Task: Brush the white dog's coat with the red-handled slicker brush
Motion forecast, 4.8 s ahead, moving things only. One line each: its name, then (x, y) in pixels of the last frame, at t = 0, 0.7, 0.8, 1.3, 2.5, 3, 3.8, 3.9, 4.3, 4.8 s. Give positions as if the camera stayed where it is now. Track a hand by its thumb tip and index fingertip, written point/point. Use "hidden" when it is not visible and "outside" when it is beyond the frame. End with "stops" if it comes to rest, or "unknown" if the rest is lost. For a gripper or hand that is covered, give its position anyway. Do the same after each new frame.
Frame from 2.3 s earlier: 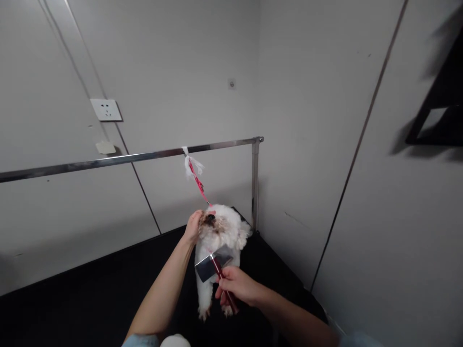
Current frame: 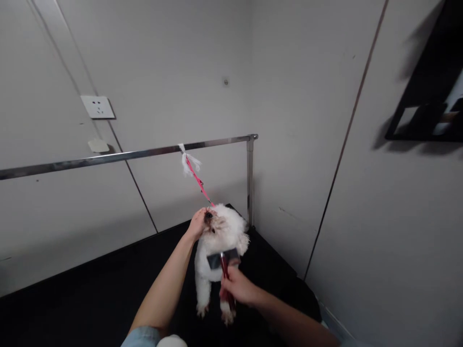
red-handled slicker brush: (224, 264) (227, 239) (226, 262) (227, 254) (232, 246) (227, 253) (225, 262) (219, 268) (220, 279) (242, 241)
left hand: (207, 206)/(210, 213) (215, 215)/(221, 210) (217, 214)/(223, 212) (237, 213)/(237, 220) (239, 216)/(241, 216) (234, 217)/(234, 213) (225, 207)/(230, 212) (224, 207)/(230, 212) (227, 218)/(228, 209) (225, 218)/(225, 209)
right hand: (216, 277)/(221, 277) (218, 260)/(223, 260) (217, 266)/(222, 268) (222, 258)/(225, 261) (223, 263)/(224, 266) (218, 266)/(221, 272) (217, 265)/(221, 270) (216, 266)/(219, 271) (214, 282)/(217, 291) (233, 250)/(231, 253)

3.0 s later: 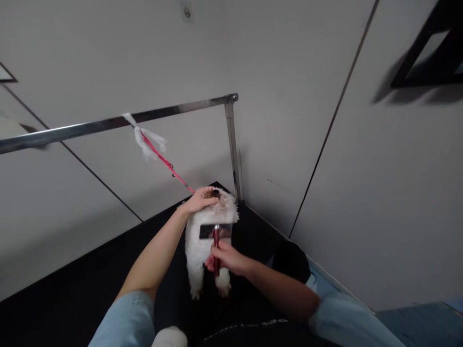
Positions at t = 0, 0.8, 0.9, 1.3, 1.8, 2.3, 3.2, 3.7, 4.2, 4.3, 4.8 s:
red-handled slicker brush: (216, 237) (214, 247) (208, 255) (211, 264) (231, 223) (234, 224) (223, 194) (206, 245) (210, 232) (208, 263) (207, 266)
small white dog: (208, 226) (211, 231) (210, 230) (210, 229) (207, 232) (205, 235) (207, 240) (207, 226) stops
left hand: (219, 200)/(219, 195) (207, 192)/(214, 195) (207, 192)/(214, 195) (212, 203)/(212, 192) (209, 203)/(210, 192) (211, 206)/(209, 191) (212, 217)/(205, 190) (206, 203)/(204, 193) (198, 205)/(197, 195) (196, 204)/(195, 195) (192, 202)/(192, 196)
right hand: (207, 252)/(212, 256) (205, 252)/(211, 255) (204, 255)/(209, 257) (204, 268)/(209, 274) (221, 234)/(221, 236) (226, 221)/(228, 224) (214, 200)/(215, 202) (206, 255)/(208, 258) (206, 251)/(208, 256) (203, 266)/(206, 273) (208, 264)/(209, 272)

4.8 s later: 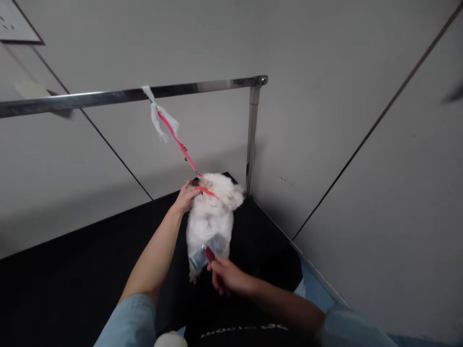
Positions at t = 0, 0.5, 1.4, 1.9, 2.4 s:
red-handled slicker brush: (209, 254) (218, 223) (210, 223) (218, 212) (224, 202)
right hand: (210, 253)/(210, 260) (215, 241)/(215, 246) (217, 228)/(216, 228) unknown

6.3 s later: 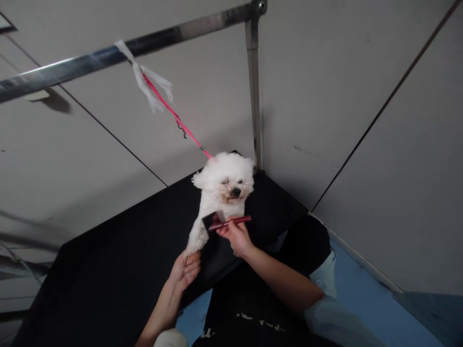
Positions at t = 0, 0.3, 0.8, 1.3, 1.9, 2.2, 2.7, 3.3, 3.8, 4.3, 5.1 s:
red-handled slicker brush: (219, 223) (211, 229) (220, 218) (226, 220) (208, 249) (214, 229) (195, 218) (204, 221) (190, 227) (211, 222) (203, 233)
left hand: (194, 247)/(186, 259) (194, 248)/(186, 263) (196, 251)/(191, 263) (193, 247)/(198, 243) (203, 211)/(204, 209) (186, 207)/(189, 207) (179, 205)/(184, 205) (164, 219)/(170, 217) (164, 229)/(171, 226) (167, 237)/(175, 237) (175, 239)/(180, 242)
right hand: (229, 215)/(228, 216) (227, 215)/(224, 218) (230, 217)/(227, 222) (234, 221)/(234, 221) (213, 263)/(217, 255) (215, 235)/(214, 238) (204, 230)/(204, 231) (211, 222)/(210, 224) (205, 229)/(201, 229) (215, 224)/(213, 223) (216, 235)/(214, 234)

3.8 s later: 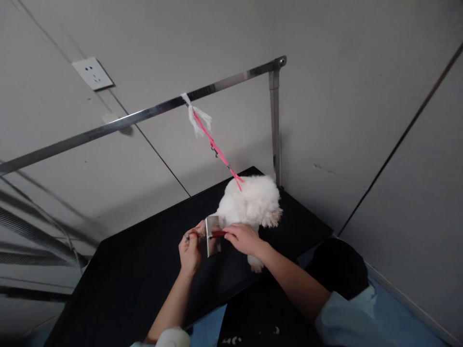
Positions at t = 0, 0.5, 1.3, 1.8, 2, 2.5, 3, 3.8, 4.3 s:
red-handled slicker brush: (215, 235) (233, 233) (225, 243) (232, 243) (220, 285) (224, 257) (224, 279) (237, 244) (238, 250)
left hand: (194, 233)/(198, 232) (196, 241)/(201, 242) (202, 244)/(205, 248) (198, 253)/(202, 255) (199, 257)/(204, 259) (200, 262)/(203, 263) (205, 264)/(210, 266) (209, 266)/(211, 268) (211, 268)/(213, 267)
right hand: (228, 238)/(224, 238) (237, 235)/(234, 234) (237, 246)/(235, 245) (236, 250)/(235, 256) (224, 276)/(224, 285) (225, 268)/(224, 277) (225, 285)/(227, 293) (243, 250)/(245, 252) (246, 251)/(246, 254)

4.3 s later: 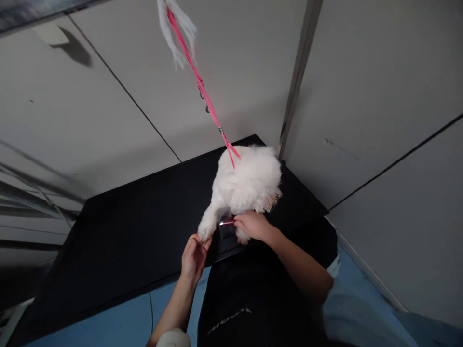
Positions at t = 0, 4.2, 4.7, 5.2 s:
red-handled slicker brush: (226, 223) (265, 228) (265, 234) (278, 206)
small white dog: (245, 183) hidden (241, 191) (234, 195)
right hand: (235, 224)/(235, 227) (273, 214)/(274, 214) (266, 222)/(266, 221) (269, 216)/(267, 216)

